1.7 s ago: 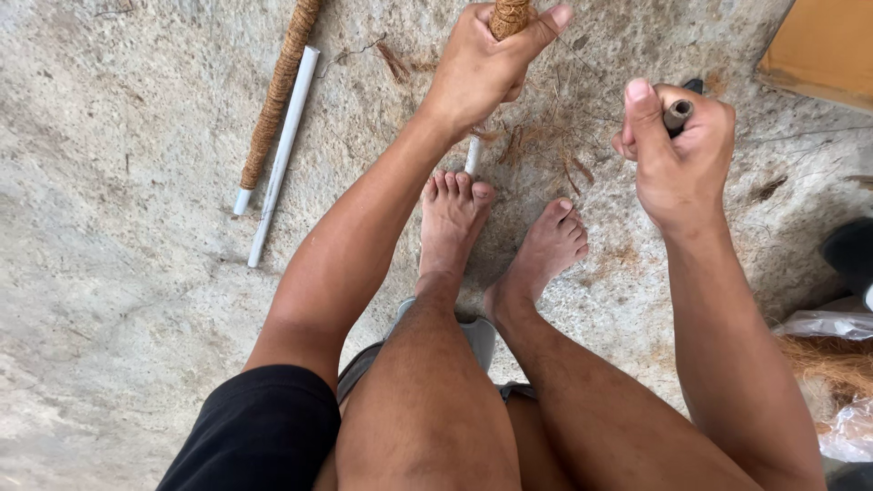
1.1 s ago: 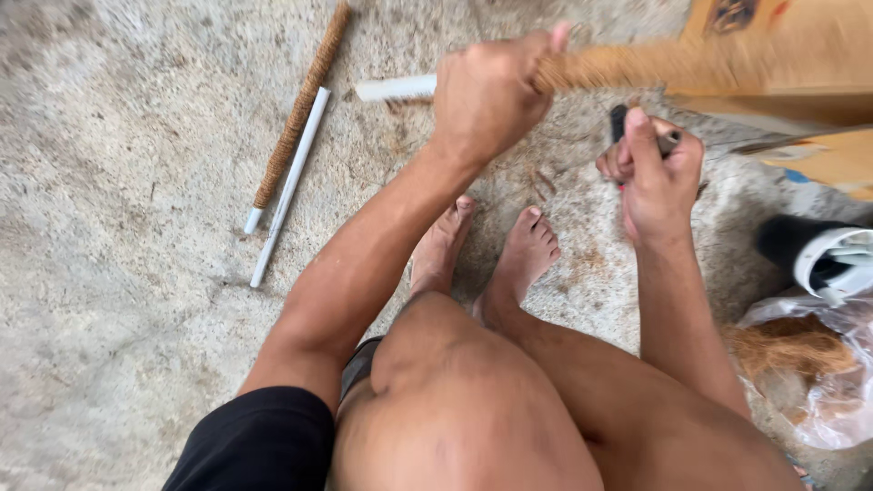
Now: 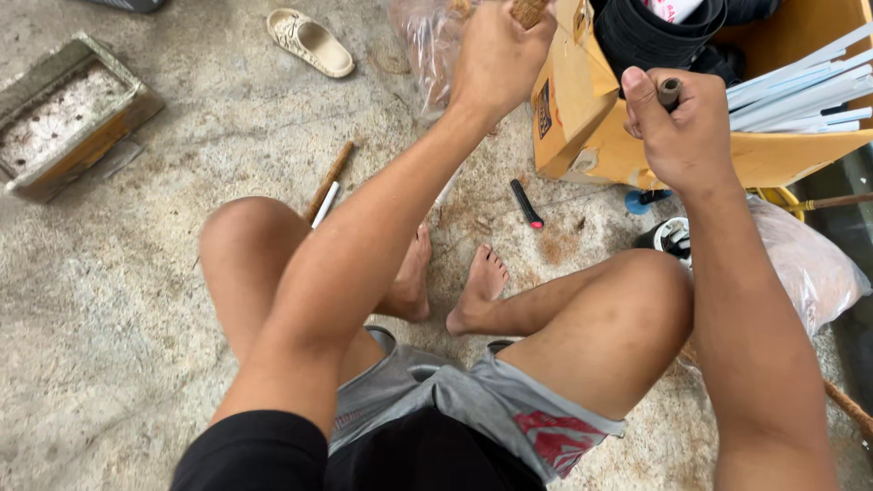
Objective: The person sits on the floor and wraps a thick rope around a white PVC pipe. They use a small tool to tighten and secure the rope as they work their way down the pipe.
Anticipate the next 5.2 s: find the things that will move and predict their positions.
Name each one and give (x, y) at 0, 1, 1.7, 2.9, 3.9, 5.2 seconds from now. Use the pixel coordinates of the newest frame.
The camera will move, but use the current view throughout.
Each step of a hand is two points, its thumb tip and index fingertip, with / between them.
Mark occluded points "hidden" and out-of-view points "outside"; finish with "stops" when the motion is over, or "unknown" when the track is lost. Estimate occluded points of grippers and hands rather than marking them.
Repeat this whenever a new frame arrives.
long white PVC pipe wrapped in brown coir: (527, 12) (581, 266) (487, 291) (459, 171) (466, 166) (517, 130)
small tube spool of black thread: (667, 93) (581, 150) (540, 233) (487, 206) (489, 209) (478, 206)
left hand: (556, 13)/(535, 39) (502, 217)/(492, 214) (478, 223)/(466, 222) (466, 195)/(460, 211) (466, 193)/(457, 215) (512, 133)/(500, 142)
right hand: (627, 74)/(640, 130) (530, 168)/(559, 174) (498, 228)/(509, 238) (468, 199)/(474, 218) (470, 198)/(485, 222) (466, 190)/(507, 203)

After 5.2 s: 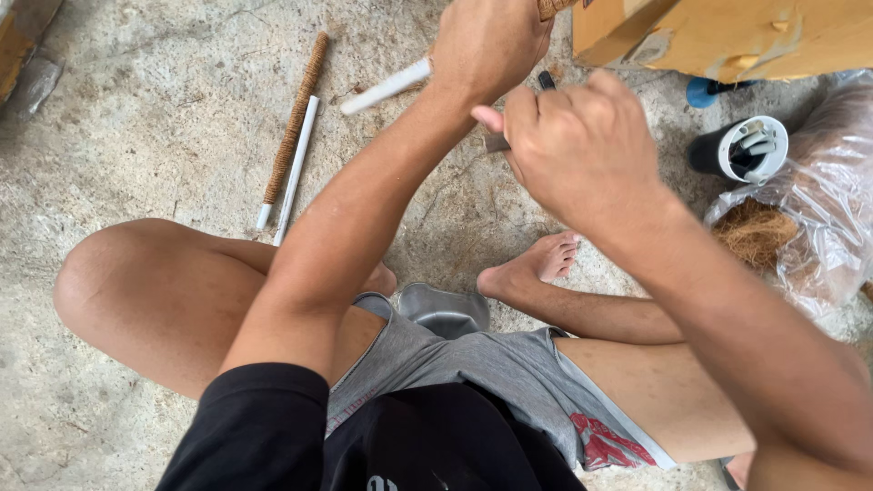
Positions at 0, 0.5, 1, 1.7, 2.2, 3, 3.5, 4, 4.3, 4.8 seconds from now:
long white PVC pipe wrapped in brown coir: (548, 7) (638, 106) (638, 212) (601, 278) (545, 187) (489, 30) (492, 19) outside outside (477, 71)
small tube spool of black thread: (499, 142) (580, 108) (665, 72) (639, 168) (540, 109) (520, 89) (555, 75) (624, 45) (579, 72) (605, 117)
left hand: (541, 12)/(523, 26) (567, 94)/(554, 93) (560, 158)/(553, 154) (605, 183)/(565, 184) (582, 63)/(532, 74) (494, 57)/(480, 84) (502, 42)/(486, 78) outside/(527, 31) outside (582, 107)/(568, 99)

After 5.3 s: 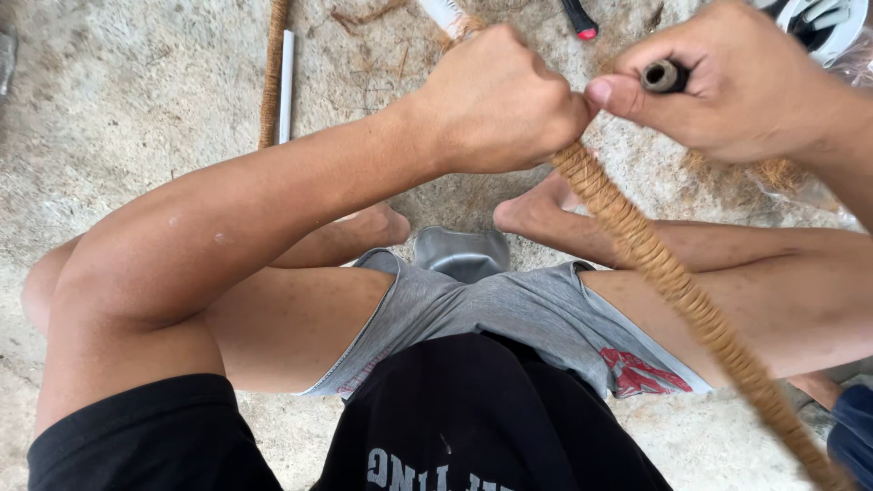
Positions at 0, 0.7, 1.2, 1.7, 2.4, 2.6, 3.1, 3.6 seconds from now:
long white PVC pipe wrapped in brown coir: (621, 218) (573, 207) outside outside outside outside outside (659, 245)
small tube spool of black thread: (664, 76) (671, 70) (561, 1) outside outside outside outside (704, 67)
left hand: (557, 122)/(540, 116) (556, 105)/(527, 90) outside outside outside outside outside (569, 156)/(553, 144)
right hand: (610, 100)/(647, 127) (622, 56)/(623, 120) outside outside outside outside outside (662, 40)/(708, 81)

